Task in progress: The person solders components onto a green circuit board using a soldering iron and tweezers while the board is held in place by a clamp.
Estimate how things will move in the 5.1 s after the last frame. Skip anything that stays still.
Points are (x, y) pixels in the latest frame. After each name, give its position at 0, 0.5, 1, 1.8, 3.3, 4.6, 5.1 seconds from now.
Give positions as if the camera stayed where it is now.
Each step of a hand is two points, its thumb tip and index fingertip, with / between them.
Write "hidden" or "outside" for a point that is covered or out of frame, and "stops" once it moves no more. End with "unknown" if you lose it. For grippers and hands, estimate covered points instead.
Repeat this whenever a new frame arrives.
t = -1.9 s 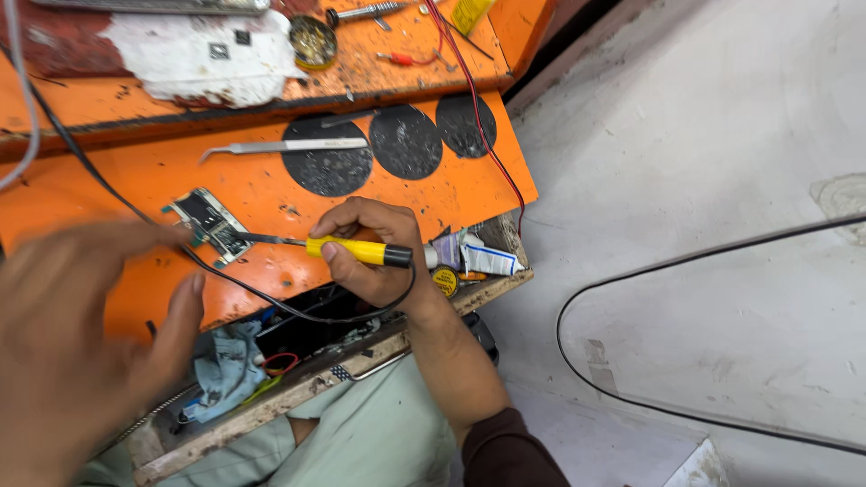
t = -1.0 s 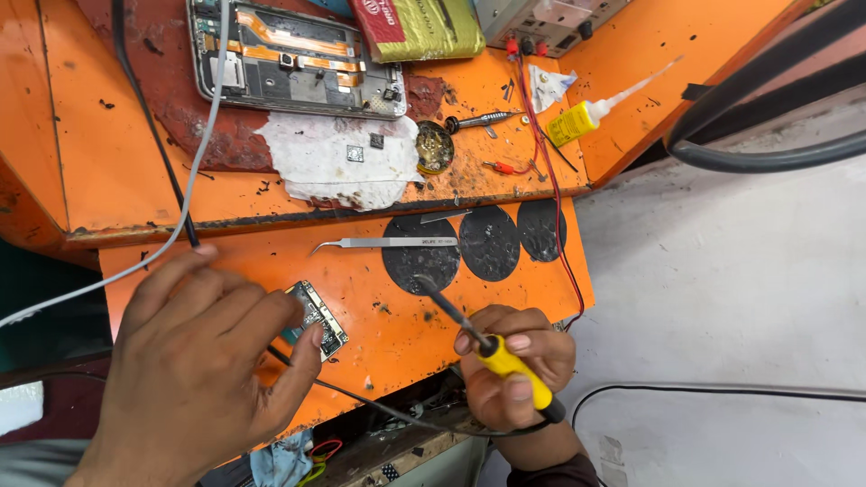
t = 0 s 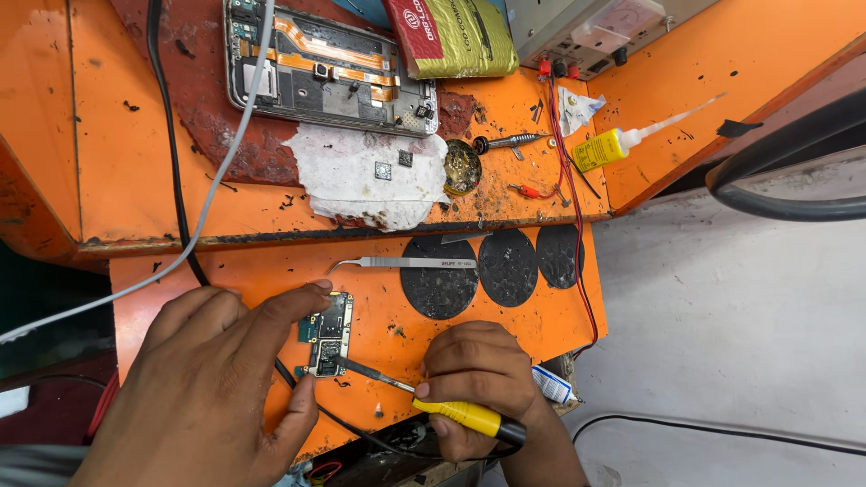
left hand: (300, 385)/(308, 290) (296, 381)/(319, 291) (297, 378)/(322, 288) (303, 376)/(324, 287) stops
right hand: (432, 411)/(422, 389) (424, 405)/(416, 387) (418, 409)/(405, 408) (425, 401)/(417, 383) (426, 396)/(420, 374) stops

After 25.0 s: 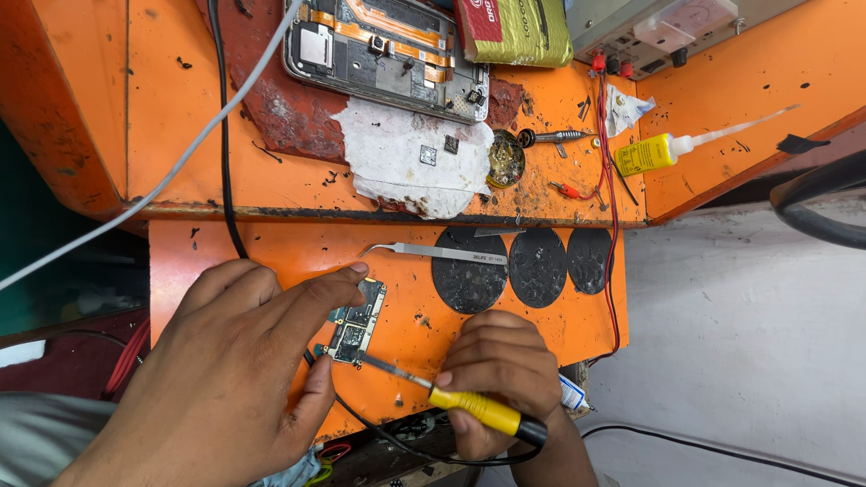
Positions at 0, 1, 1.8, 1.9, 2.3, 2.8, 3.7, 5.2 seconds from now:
left hand: (320, 369)/(343, 278) (319, 368)/(343, 277) (319, 369)/(342, 278) (318, 369)/(341, 278) (319, 369)/(342, 278) (344, 371)/(330, 285) (336, 363)/(327, 300) (336, 364)/(327, 301)
right hand: (448, 401)/(447, 378) (449, 397)/(448, 374) (451, 390)/(449, 367) (450, 395)/(448, 372) (453, 388)/(451, 365) (453, 382)/(455, 362) (460, 384)/(460, 366) (460, 393)/(457, 373)

